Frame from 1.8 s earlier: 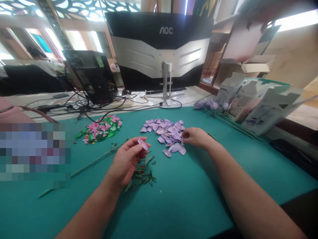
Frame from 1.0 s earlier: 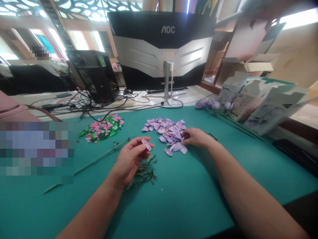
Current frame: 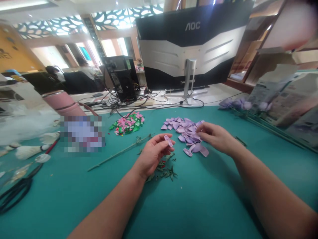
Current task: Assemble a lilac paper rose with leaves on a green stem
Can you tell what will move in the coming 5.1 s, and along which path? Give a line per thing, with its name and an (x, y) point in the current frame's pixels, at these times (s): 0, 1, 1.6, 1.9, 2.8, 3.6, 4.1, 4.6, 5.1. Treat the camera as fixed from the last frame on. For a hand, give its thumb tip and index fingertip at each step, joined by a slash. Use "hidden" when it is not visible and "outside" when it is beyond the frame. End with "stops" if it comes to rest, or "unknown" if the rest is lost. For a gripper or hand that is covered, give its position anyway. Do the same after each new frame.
lilac rose bud: (168, 141) (172, 142) (174, 143) (175, 143) (177, 147) (175, 146) (171, 147) (176, 152) (175, 152)
lilac petal: (198, 135) (179, 144) (177, 143) (177, 142) (178, 145) (178, 145) (173, 147) hidden hidden
left hand: (171, 141)/(171, 137) (175, 146)/(174, 138) (176, 147)/(174, 144) (175, 147)/(173, 145) (178, 152)/(177, 144) (174, 148)/(175, 147) (173, 146)/(168, 154) (177, 153)/(170, 158) (176, 153)/(167, 157)
right hand: (197, 135)/(196, 134) (177, 147)/(176, 144) (174, 145)/(175, 143) (174, 145)/(175, 143) (177, 149)/(178, 144) (176, 147)/(178, 147) (173, 150)/(174, 149) (173, 154)/(177, 156) (173, 155)/(176, 155)

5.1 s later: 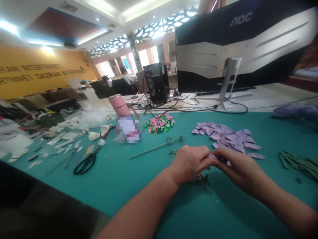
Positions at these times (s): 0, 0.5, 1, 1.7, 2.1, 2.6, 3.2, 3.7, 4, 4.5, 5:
lilac rose bud: (214, 157) (219, 149) (223, 145) (196, 135) (197, 137) (196, 138) (196, 141) (196, 138) (197, 140) (198, 142) (186, 133)
long green stem with sepals: (157, 148) (158, 150) (154, 141) (169, 129) (175, 131) (176, 134) (179, 137) (180, 134) (181, 135) (178, 142) (171, 135)
left hand: (216, 158)/(203, 161) (172, 145)/(169, 139) (166, 134)/(169, 133) (179, 132)/(178, 132) (184, 138)/(181, 138) (185, 139)/(183, 138) (187, 142)/(184, 142) (188, 140)/(184, 139) (187, 141)/(184, 142) (190, 146)/(186, 147) (180, 137)/(178, 139)
right hand: (212, 160)/(214, 161) (217, 158)/(216, 152) (220, 148)/(217, 144) (195, 137)/(193, 134) (197, 140)/(196, 137) (196, 142)/(194, 137) (195, 143)/(194, 142) (198, 138)/(197, 137) (197, 139)/(196, 140) (198, 144)/(196, 140) (230, 126)/(232, 136)

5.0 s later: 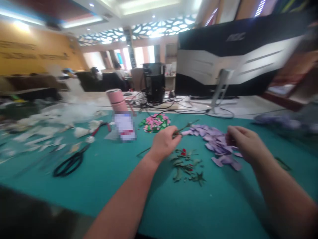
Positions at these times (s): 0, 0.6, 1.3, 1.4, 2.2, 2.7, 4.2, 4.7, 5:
lilac rose bud: (187, 133) (190, 134) (190, 134) (191, 135) (195, 132) (198, 134) (202, 143) (205, 144) (204, 141)
long green stem with sepals: (175, 134) (179, 134) (179, 133) (179, 134) (179, 135) (181, 136) (184, 141) (188, 144) (188, 141)
lilac petal: hidden hidden (240, 144) (240, 144) (234, 135) (209, 140) (210, 140) (212, 141) (207, 137)
left hand: (181, 136)/(178, 139) (185, 137)/(180, 138) (185, 137)/(181, 137) (184, 138)/(181, 138) (184, 136)/(183, 136) (191, 137)/(188, 136) (192, 144)/(195, 144) (194, 145)/(196, 144) (189, 144)/(194, 140)
right hand: (226, 129)/(226, 138) (253, 139)/(246, 136) (242, 148)/(237, 143) (242, 148)/(237, 144) (236, 138)/(232, 136) (209, 139)/(210, 142) (210, 141)/(213, 144) (209, 142)/(212, 143) (226, 131)/(221, 135)

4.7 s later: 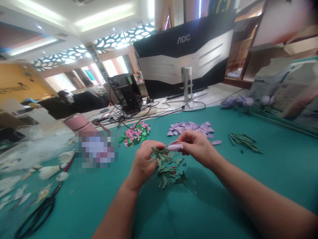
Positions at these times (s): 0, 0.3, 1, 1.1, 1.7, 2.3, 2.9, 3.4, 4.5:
lilac rose bud: (173, 147) (173, 144) (165, 140) stops
long green stem with sepals: (158, 153) (157, 149) (154, 143) (154, 143) (151, 144) (152, 145) (154, 146) (154, 146) (153, 143)
lilac petal: hidden hidden (212, 149) (212, 150) (202, 132) (175, 144) (168, 148) stops
left hand: (163, 152)/(165, 151) (160, 151)/(162, 147) (160, 146)/(157, 145) (160, 146)/(157, 145) (157, 145)/(155, 146) (156, 147)/(156, 147) (158, 148)/(157, 150) stops
right hand: (174, 145)/(178, 145) (187, 130)/(186, 134) (218, 151)/(215, 150) (218, 152)/(215, 150) (202, 134)/(199, 132) (171, 147)/(177, 147) (166, 149)/(172, 153) stops

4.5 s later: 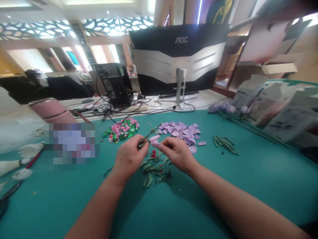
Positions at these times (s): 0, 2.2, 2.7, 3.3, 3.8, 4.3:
lilac rose bud: (154, 138) (73, 153) (71, 153) (140, 145) (152, 147) (153, 144)
long green stem with sepals: (142, 141) (50, 155) (46, 155) (123, 134) (141, 146) (143, 145)
lilac petal: (157, 145) (74, 160) (72, 159) (140, 149) (156, 154) (156, 150)
lilac petal: hidden hidden hidden hidden (185, 147) (179, 138)
left hand: (147, 144)/(145, 145) (64, 154)/(71, 146) (67, 152)/(74, 143) (131, 139)/(130, 142) (147, 151)/(146, 148) (145, 151)/(146, 147)

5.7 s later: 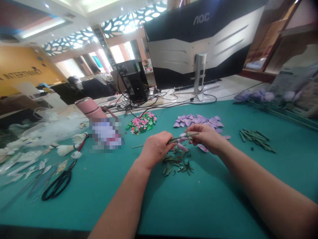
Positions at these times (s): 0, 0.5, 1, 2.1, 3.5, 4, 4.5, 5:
lilac rose bud: (182, 139) (182, 137) (183, 136) (188, 138) (181, 128) (175, 129) (173, 132) (171, 128)
long green stem with sepals: (172, 140) (172, 141) (173, 141) (178, 141) (165, 134) (151, 131) (150, 133) (149, 134)
lilac petal: (182, 147) (182, 147) (183, 146) hidden (182, 141) (170, 142) (169, 145) (170, 141)
lilac petal: (186, 135) (186, 135) (186, 135) (190, 136) (182, 125) (169, 128) (167, 130) (165, 128)
left hand: (175, 144)/(171, 144) (177, 141)/(173, 143) (177, 141)/(174, 142) (177, 142)/(174, 143) (170, 135)/(170, 134) (165, 133)/(163, 130) (167, 134)/(166, 131) (166, 132)/(166, 128)
right hand: (185, 136)/(186, 133) (186, 133)/(187, 132) (186, 133)/(188, 132) (187, 135)/(188, 134) (195, 121)/(192, 122) (186, 133)/(181, 126) (185, 138)/(180, 128) (184, 142)/(183, 137)

